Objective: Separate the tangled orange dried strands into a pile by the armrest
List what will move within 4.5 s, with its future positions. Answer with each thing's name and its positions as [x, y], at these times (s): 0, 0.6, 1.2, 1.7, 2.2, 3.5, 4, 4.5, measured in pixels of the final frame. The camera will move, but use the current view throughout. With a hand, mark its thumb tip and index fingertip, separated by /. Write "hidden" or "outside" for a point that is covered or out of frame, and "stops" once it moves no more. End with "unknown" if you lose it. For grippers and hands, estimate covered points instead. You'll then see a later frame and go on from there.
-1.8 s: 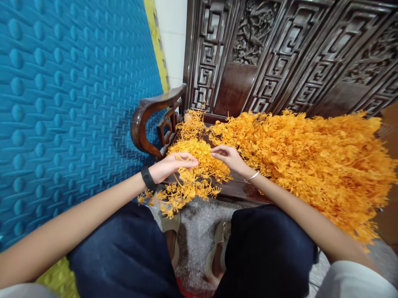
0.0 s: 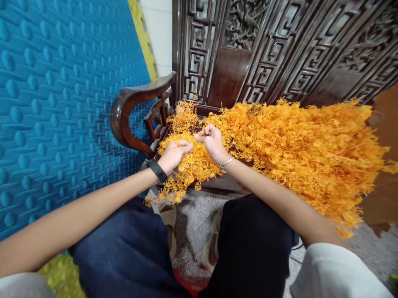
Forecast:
orange branching sprig: [185, 172] [183, 178] [186, 174] [178, 181] [178, 183] [169, 201] [171, 192] [173, 190]
left hand: [196, 148]/[190, 156] [192, 164]/[188, 155] [190, 163]/[192, 152] [197, 169]/[196, 151] [202, 165]/[195, 156] [192, 180]/[178, 182] [193, 173]/[189, 167] [198, 174]/[191, 170]
right hand: [203, 131]/[213, 130] [209, 148]/[213, 147] [204, 143]/[205, 145] [195, 149]/[193, 148] [198, 150]/[201, 149] [213, 144]/[213, 145] [201, 153]/[199, 154] [187, 163]/[186, 160]

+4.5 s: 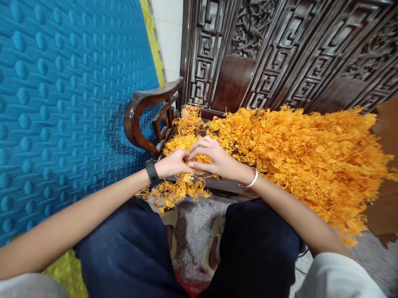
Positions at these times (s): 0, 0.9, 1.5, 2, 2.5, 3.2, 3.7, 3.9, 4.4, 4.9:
orange branching sprig: [177, 188] [183, 186] [189, 184] [192, 230] [191, 207] [186, 179] [183, 187] [186, 186] [188, 195] [183, 190]
left hand: [202, 174]/[194, 170] [206, 154]/[199, 166] [209, 153]/[200, 161] [229, 214]/[215, 223] [210, 189]/[205, 199] [197, 151]/[204, 158] [193, 147]/[202, 150] [193, 149]/[198, 152] [202, 163]/[201, 158] [204, 159]/[199, 171]
right hand: [192, 162]/[191, 160] [198, 148]/[200, 147] [199, 143]/[199, 141] [208, 153]/[210, 149] [207, 168]/[207, 168] [214, 138]/[215, 139] [189, 183]/[189, 167] [192, 175]/[191, 171] [205, 158]/[210, 145] [205, 156]/[207, 146]

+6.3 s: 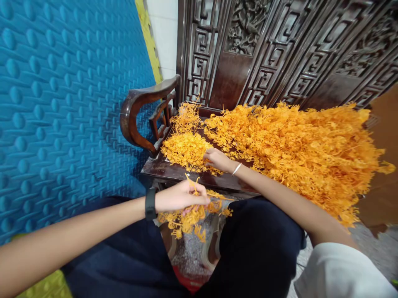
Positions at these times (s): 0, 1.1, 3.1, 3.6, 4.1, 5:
orange branching sprig: [192, 215] [180, 214] [148, 209] [146, 209] [150, 204] [148, 202]
left hand: [215, 203]/[206, 209] [193, 225]/[183, 225] [159, 190]/[161, 187] [157, 192]/[159, 186] [160, 189]/[157, 186] [153, 188]/[150, 190]
right hand: [206, 165]/[205, 163] [208, 152]/[206, 151] unknown

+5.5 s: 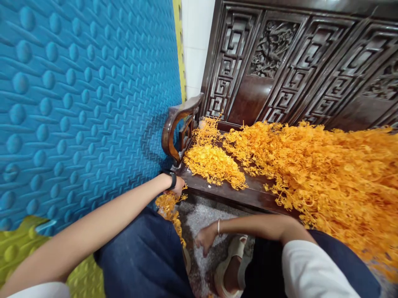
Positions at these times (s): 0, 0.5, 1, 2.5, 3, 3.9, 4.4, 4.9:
orange branching sprig: [170, 209] [170, 207] [171, 207] [184, 208] [191, 211] [183, 213] stops
small heap of orange florets: [214, 165] [214, 165] [214, 165] [214, 165] [213, 163] [206, 159] [202, 158] [205, 159]
left hand: [177, 197]/[174, 197] [179, 196]/[176, 196] [180, 196]/[177, 196] [194, 200]/[191, 199] [204, 201]/[202, 198] [191, 199]/[185, 200] stops

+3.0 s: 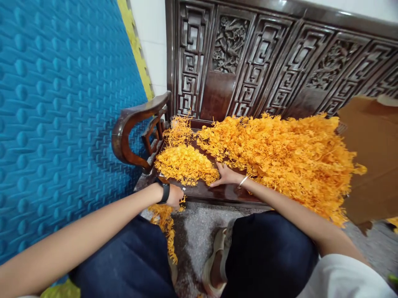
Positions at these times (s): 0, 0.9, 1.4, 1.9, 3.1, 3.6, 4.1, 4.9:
orange branching sprig: [164, 222] [154, 226] [153, 223] [153, 224] [171, 232] [174, 224] [180, 213] [197, 230]
small heap of orange florets: [186, 165] [178, 163] [173, 162] [177, 163] stops
left hand: [177, 208]/[176, 205] [163, 209]/[156, 211] [162, 210]/[155, 211] [162, 209]/[155, 213] [180, 217]/[171, 219] [188, 173]/[178, 191] [189, 171]/[197, 151] [197, 188]/[188, 180]
right hand: [209, 187]/[214, 163] [191, 166]/[195, 151] [184, 164]/[189, 149] [190, 159]/[195, 148] [197, 184]/[192, 184] [206, 173]/[193, 173] [199, 171]/[191, 168] [176, 205]/[175, 210]

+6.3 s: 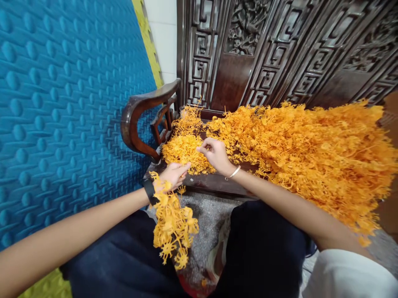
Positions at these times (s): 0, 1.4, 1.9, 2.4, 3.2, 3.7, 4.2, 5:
orange branching sprig: [173, 219] [172, 213] [170, 217] [168, 211] [177, 209] [185, 196] [186, 188] [196, 213]
left hand: [195, 162]/[184, 175] [188, 171]/[174, 173] [191, 171]/[184, 167] [193, 164]/[193, 165] [192, 172]/[190, 162] [187, 152]/[186, 156] [190, 153]/[193, 148] [193, 147]/[197, 153]
right hand: [197, 146]/[203, 153] [200, 147]/[199, 145] [176, 171]/[181, 163] [201, 145]/[204, 149] [199, 147]/[201, 141] [190, 159]/[188, 162] [191, 152]/[189, 150] [209, 132]/[211, 134]

